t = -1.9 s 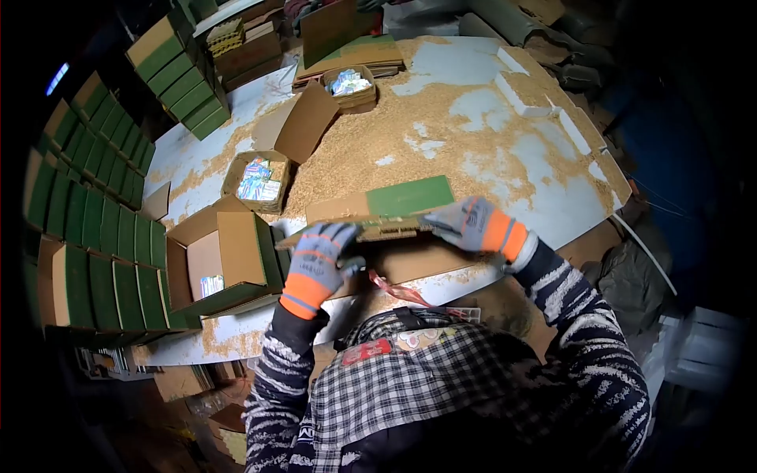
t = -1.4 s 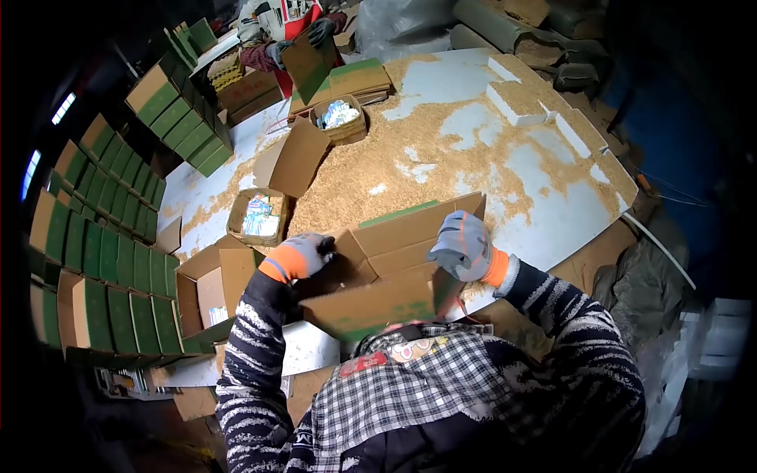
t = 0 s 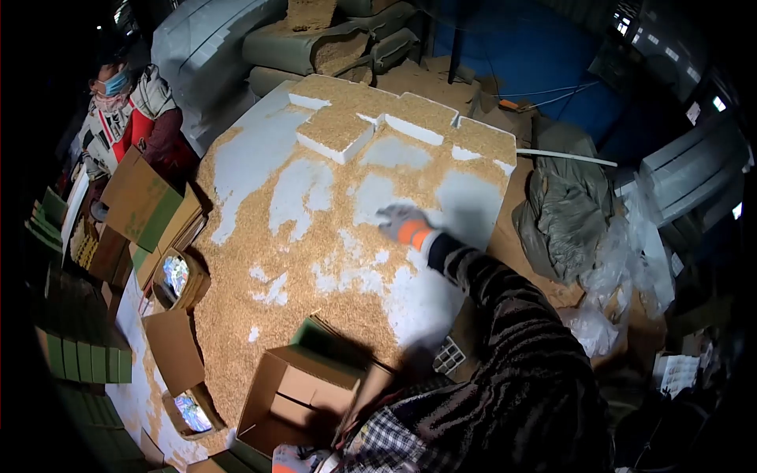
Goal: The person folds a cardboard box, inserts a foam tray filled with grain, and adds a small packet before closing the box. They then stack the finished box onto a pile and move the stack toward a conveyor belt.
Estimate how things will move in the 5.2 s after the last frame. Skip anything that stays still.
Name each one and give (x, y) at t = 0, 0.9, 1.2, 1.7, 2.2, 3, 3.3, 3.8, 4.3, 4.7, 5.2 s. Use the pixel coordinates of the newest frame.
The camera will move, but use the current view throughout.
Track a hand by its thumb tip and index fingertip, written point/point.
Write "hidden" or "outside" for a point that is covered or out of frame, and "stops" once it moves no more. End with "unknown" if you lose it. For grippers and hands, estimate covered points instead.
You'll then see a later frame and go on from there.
green and brown cardboard box: (302, 402) (296, 375) (294, 401) (295, 409) (332, 423) (293, 404) stops
white foam tray of grain: (485, 142) (466, 192) (419, 282) (403, 295) (280, 422) (301, 397) (301, 397) (301, 397) hidden hidden hidden
white foam tray of grain: (416, 118) (386, 174) (314, 259) stops
brown cardboard sheet: (174, 350) (174, 350) (174, 350) (174, 350) (174, 350) (174, 357) (198, 362) (319, 378) (298, 406) (310, 390) (310, 390)
small colorful packet: hidden hidden hidden hidden hidden hidden hidden hidden (209, 444) (247, 417) (293, 424)
left hand: (320, 457)/(315, 448) (245, 413)/(238, 411) (254, 432)/(231, 428) (264, 436)/(235, 433) (249, 436)/(233, 429) (194, 425)/(184, 422) (194, 416)/(196, 417) (183, 413)/(168, 413) (208, 454)/(204, 450) (230, 450)/(226, 444) (203, 416)/(180, 412)
right hand: (384, 230)/(387, 217) (411, 215)/(410, 195) (442, 271)/(462, 245) (448, 314)/(450, 284) (273, 422)/(243, 367) (168, 386)/(159, 382) (166, 350)/(161, 355) (318, 416)/(315, 416) (259, 443)/(231, 421) (241, 418)/(252, 403) (274, 359)/(243, 330)

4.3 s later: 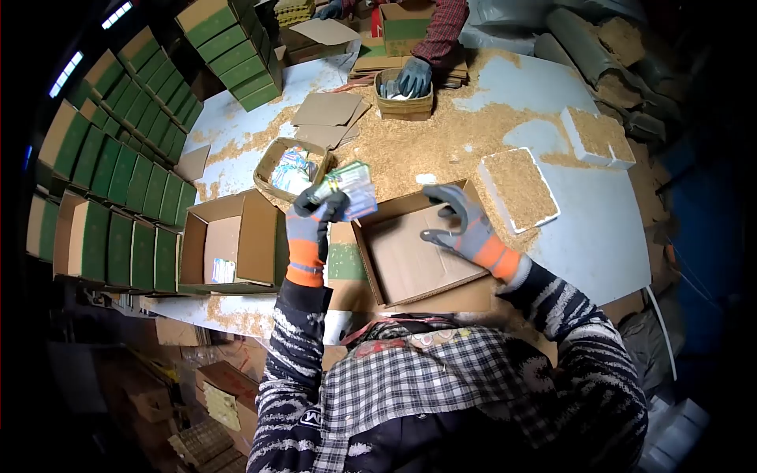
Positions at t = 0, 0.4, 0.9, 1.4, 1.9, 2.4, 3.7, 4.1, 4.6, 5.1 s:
green and brown cardboard box: (420, 246) (420, 246) (420, 246) (419, 252) (254, 214) (212, 242) stops
green and brown cardboard box: (344, 263) (344, 263) (344, 263) (344, 263) (344, 263) (401, 260) (427, 241) (431, 233) (397, 236) (398, 239)
white foam tray of grain: (518, 189) (518, 189) (518, 189) (518, 189) (518, 189) (518, 189) (518, 189) (518, 189) (519, 190) (486, 157)
brown cardboard sheet: (414, 254) (422, 257) (422, 257) (418, 248) (236, 217) (192, 245) stops
small colorful packet: (349, 192) (410, 212) (439, 255) (435, 268) (248, 260) (201, 263) stops
left hand: (336, 195)/(331, 190) (367, 215)/(362, 208) (313, 181)/(297, 159) (389, 256)/(374, 247) (174, 293)/(162, 290) (248, 318)/(233, 312) (391, 270)/(412, 255) (316, 252)/(311, 238) (393, 299)/(398, 283) (351, 231)/(339, 215)
right hand: (423, 234)/(427, 195) (414, 206)/(421, 209) (493, 201)/(502, 163) (453, 243)/(461, 218) (304, 220)/(320, 180) (380, 293)/(373, 241) (439, 283)/(445, 233) (446, 247)/(437, 212) (531, 214)/(560, 210) (528, 164)/(542, 156)

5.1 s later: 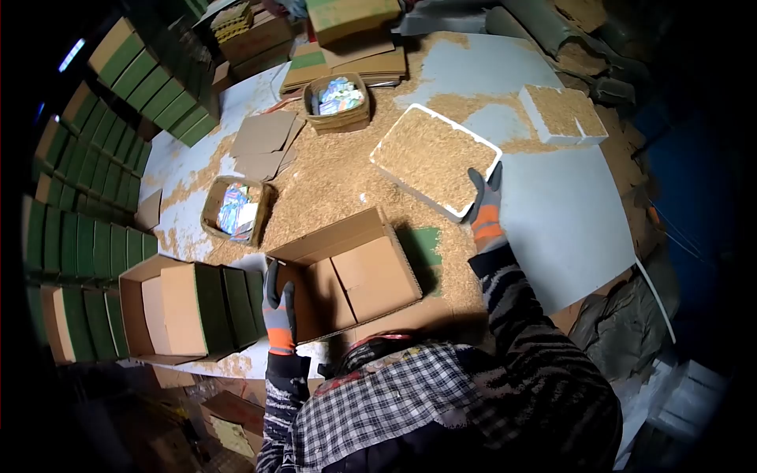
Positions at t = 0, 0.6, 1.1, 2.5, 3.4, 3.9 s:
green and brown cardboard box: (343, 274) (358, 301) (350, 271) (350, 271) (341, 274) (340, 284)
white foam tray of grain: (434, 160) (357, 250) (372, 266) hidden hidden hidden
brown cardboard sheet: (264, 134) (264, 134) (264, 134) (355, 280) (339, 297) (339, 297)
small colorful packet: hidden hidden hidden (292, 270) (346, 306) (315, 310)
left hand: (288, 284)/(275, 266) (296, 284)/(276, 266) (248, 239)/(241, 228) (312, 307)/(312, 286) (343, 299)/(332, 278) (261, 299)/(267, 295)
right hand: (477, 172)/(493, 158) (350, 257)/(358, 203) (367, 259)/(377, 240) (397, 303)/(396, 302) (380, 254)/(398, 223) (383, 255)/(390, 228)

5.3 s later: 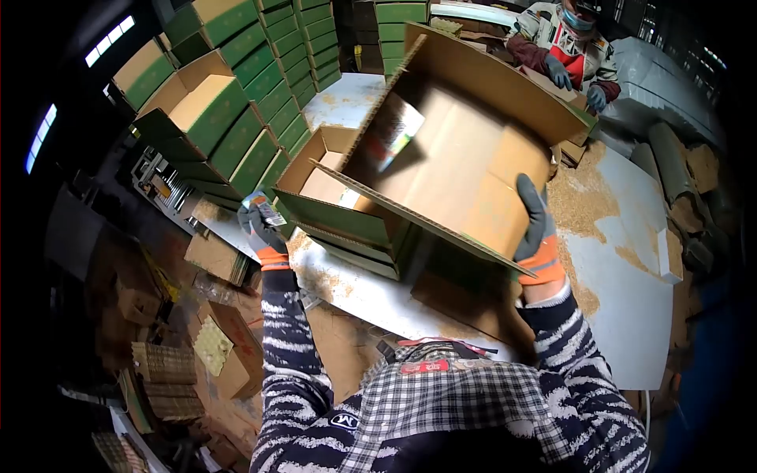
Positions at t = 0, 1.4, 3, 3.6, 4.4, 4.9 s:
green and brown cardboard box: (455, 154) (345, 160) stops
green and brown cardboard box: (461, 290) (525, 292) (547, 268) (528, 270) (509, 272) (525, 271)
white foam tray of grain: (671, 254) (671, 254) (671, 254) (643, 269) (597, 288) (617, 281)
brown cardboard sheet: (444, 154) (327, 152) stops
small colorful packet: (393, 134) (310, 170) stops
left hand: (249, 209)/(256, 202) (510, 267)/(506, 250) (531, 306)/(535, 296) unknown
right hand: (518, 183)/(515, 164) (554, 317)/(561, 299) (556, 311)/(544, 320) unknown

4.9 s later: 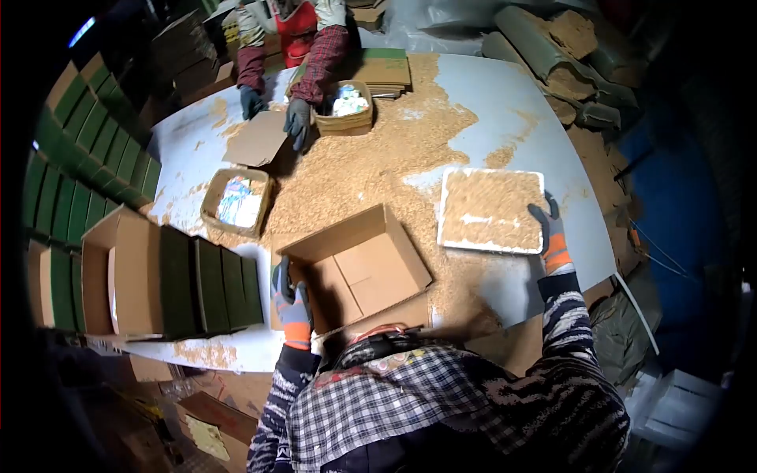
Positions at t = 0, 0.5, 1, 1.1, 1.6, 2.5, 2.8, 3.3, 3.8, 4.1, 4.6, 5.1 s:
green and brown cardboard box: (234, 290) (234, 290) (234, 290) (234, 290) (234, 290) (234, 290) (234, 290) (234, 290) (234, 290) (205, 330) (148, 329) (158, 291)
green and brown cardboard box: (211, 287) (211, 287) (211, 287) (211, 287) (211, 287) (211, 287) (211, 287) (211, 287) (211, 287) (180, 327) (132, 324) (138, 289)
green and brown cardboard box: (136, 278) (136, 278) (136, 278) (136, 278) (136, 278) (136, 278) (136, 278) (136, 278) (136, 278) (159, 312) (115, 311) (115, 285)
green and brown cardboard box: (355, 267) (363, 308) (348, 274) (351, 278) (351, 278) (355, 277) (345, 276) (130, 196) (105, 263) (119, 256) (85, 270) (77, 276)
green and brown cardboard box: (252, 291) (252, 291) (252, 291) (252, 291) (252, 291) (252, 291) (252, 291) (252, 291) (252, 291) (221, 337) (160, 334) (173, 296)
white foam tray of grain: (492, 210) (354, 262) (352, 276) (353, 278) (353, 278) hidden hidden hidden hidden hidden hidden hidden
brown cardboard sheet: hidden hidden (208, 257) (208, 257) (213, 177) (358, 278) (343, 283) (121, 222) (91, 253) (104, 240) (77, 255) hidden
small colorful packet: hidden hidden hidden hidden hidden (324, 274) (329, 271) (118, 191) (92, 236) (86, 247) (81, 259) hidden
left hand: (300, 284)/(286, 261) (291, 280)/(280, 264) (291, 287)/(281, 267) (294, 285)/(284, 265) (235, 266)/(226, 246) (302, 299)/(293, 285) (321, 292)/(305, 281) (99, 368)/(86, 364) (119, 331)/(104, 322) (118, 337)/(97, 333) (107, 332)/(97, 336) (176, 346)/(162, 342)
right hand: (532, 207)/(540, 193) (377, 231)/(391, 187) (364, 244)/(367, 235) (312, 229)/(315, 215) (264, 194)/(253, 184) (404, 264)/(405, 240) (382, 273)/(390, 239) (176, 243)/(173, 193) (166, 270)/(176, 241) (223, 308)/(230, 293) (163, 296)/(176, 302) (218, 280)/(216, 262)

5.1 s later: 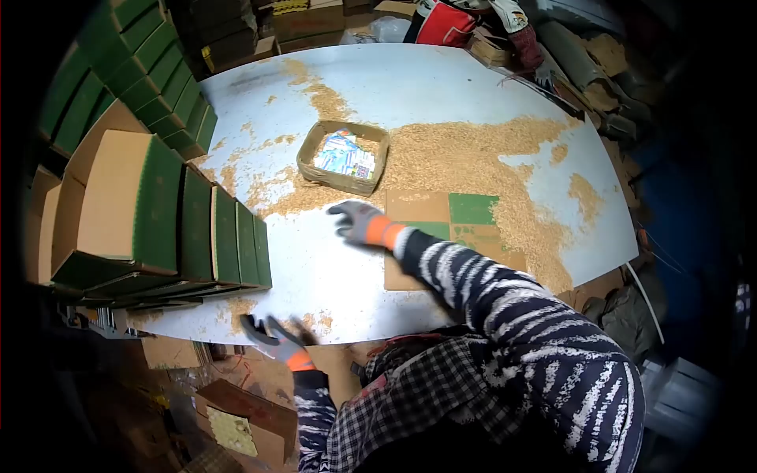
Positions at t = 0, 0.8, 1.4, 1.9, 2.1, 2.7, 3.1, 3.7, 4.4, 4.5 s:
flattened green and brown carton: (450, 234) (463, 231) (346, 192) (583, 185) (547, 198) (646, 234) (544, 164) (663, 240) (431, 205) (356, 261)
woven basket of packets: (343, 156) (342, 157) (332, 322) (344, 322) (345, 314) (350, 303) (371, 303) (410, 278) (326, 341) (316, 368)
left hand: (265, 318)/(240, 314) (345, 190)/(342, 191) (348, 377)/(326, 366) (341, 373)/(322, 362) (333, 361)/(315, 348) (355, 332)/(345, 318) (387, 314)/(376, 298) (415, 298)/(402, 282) (349, 369)/(337, 365) (341, 389)/(328, 386)
right hand: (341, 231)/(335, 212) (501, 216)/(489, 197) (361, 174)/(367, 150) (591, 168)/(595, 164) (571, 197)/(575, 181) (661, 235)/(665, 226) (565, 157)/(566, 133) (681, 246)/(678, 253) (483, 201)/(476, 183) (406, 252)/(394, 238)

